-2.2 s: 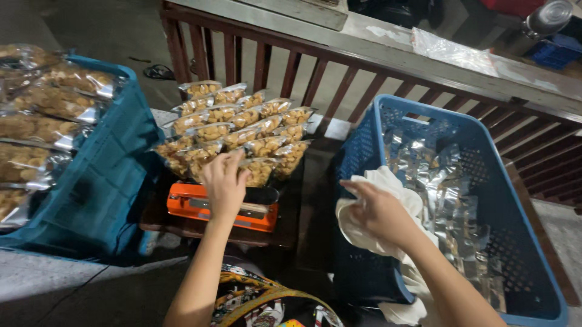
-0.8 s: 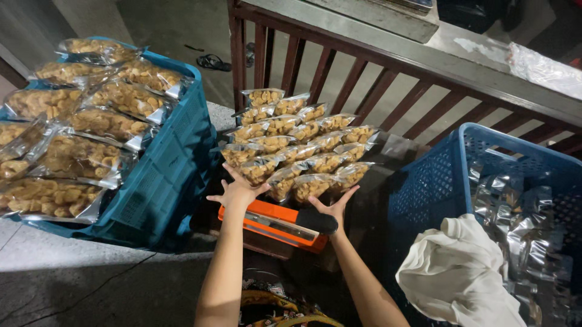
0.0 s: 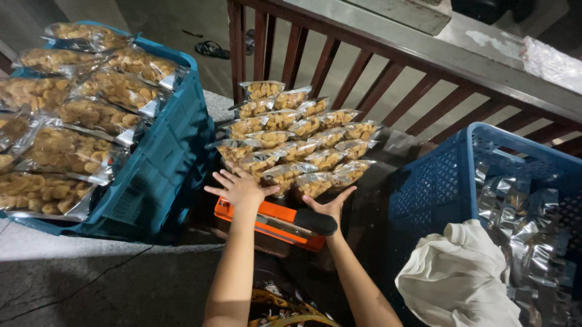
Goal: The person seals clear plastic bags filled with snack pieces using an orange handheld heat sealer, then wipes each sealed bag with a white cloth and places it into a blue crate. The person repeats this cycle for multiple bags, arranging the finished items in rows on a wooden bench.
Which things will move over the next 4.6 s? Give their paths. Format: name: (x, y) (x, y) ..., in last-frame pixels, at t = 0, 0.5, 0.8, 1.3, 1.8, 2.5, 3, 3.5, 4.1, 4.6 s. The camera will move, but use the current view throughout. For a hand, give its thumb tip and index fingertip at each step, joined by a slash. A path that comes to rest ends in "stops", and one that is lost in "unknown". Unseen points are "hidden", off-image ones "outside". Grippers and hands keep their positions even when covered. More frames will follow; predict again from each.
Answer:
white cloth: (457, 275) (457, 275) (457, 275) (457, 275) (457, 275) (457, 275) (457, 275) (457, 275) (457, 275) (478, 297)
left hand: (279, 191)/(229, 166) (282, 187)/(234, 167) (282, 186)/(231, 162) (281, 182)/(228, 157) (281, 181)/(227, 156) (282, 179)/(227, 154) (283, 178)/(227, 155) (275, 183)/(230, 152) (298, 187)/(281, 168) (507, 230)/(508, 208)
right hand: (306, 197)/(357, 189) (307, 193)/(354, 185) (308, 193)/(354, 185) (307, 190)/(355, 183) (307, 189)/(354, 182) (308, 189)/(354, 182) (309, 188)/(356, 181) (311, 188)/(356, 178) (399, 274)/(394, 252) (479, 276)/(477, 263)

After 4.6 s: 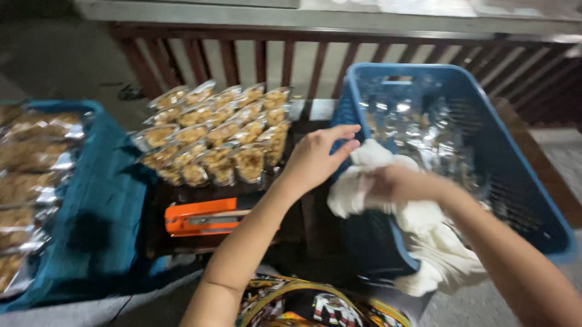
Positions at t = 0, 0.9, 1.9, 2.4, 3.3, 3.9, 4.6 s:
white cloth: (405, 213) (510, 188) (491, 185) (434, 203) (423, 220) (422, 216) (425, 215)
clear bag of snacks: hidden hidden (416, 138) (373, 235) (358, 272) (356, 276) (369, 275)
left hand: (356, 143)/(356, 126) (391, 131)/(386, 125) (425, 102)/(422, 98) (355, 155)/(350, 155) (353, 200)/(350, 205) (351, 211)/(349, 205) (355, 210)/(363, 207)
right hand: (379, 192)/(375, 183) outside (554, 115)/(549, 100) (421, 178)/(408, 166) (394, 207)/(379, 196) (381, 221)/(371, 206) (384, 210)/(379, 205)

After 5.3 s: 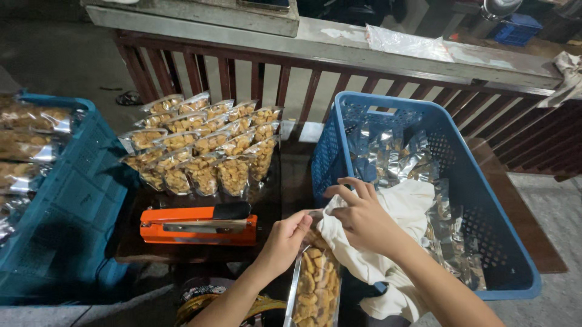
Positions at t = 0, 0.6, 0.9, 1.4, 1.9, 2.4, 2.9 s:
left hand: (311, 218)/(320, 214) (305, 212)/(317, 210) (307, 213)/(319, 215) (307, 215)/(318, 210) (304, 216)/(316, 210) (300, 213)/(317, 212) (313, 220)/(317, 213)
right hand: (333, 225)/(331, 218) (326, 227)/(323, 216) (339, 227)/(322, 213) (340, 231)/(327, 224) (340, 236)/(324, 223) (342, 233)/(328, 222) (347, 217)/(330, 202)

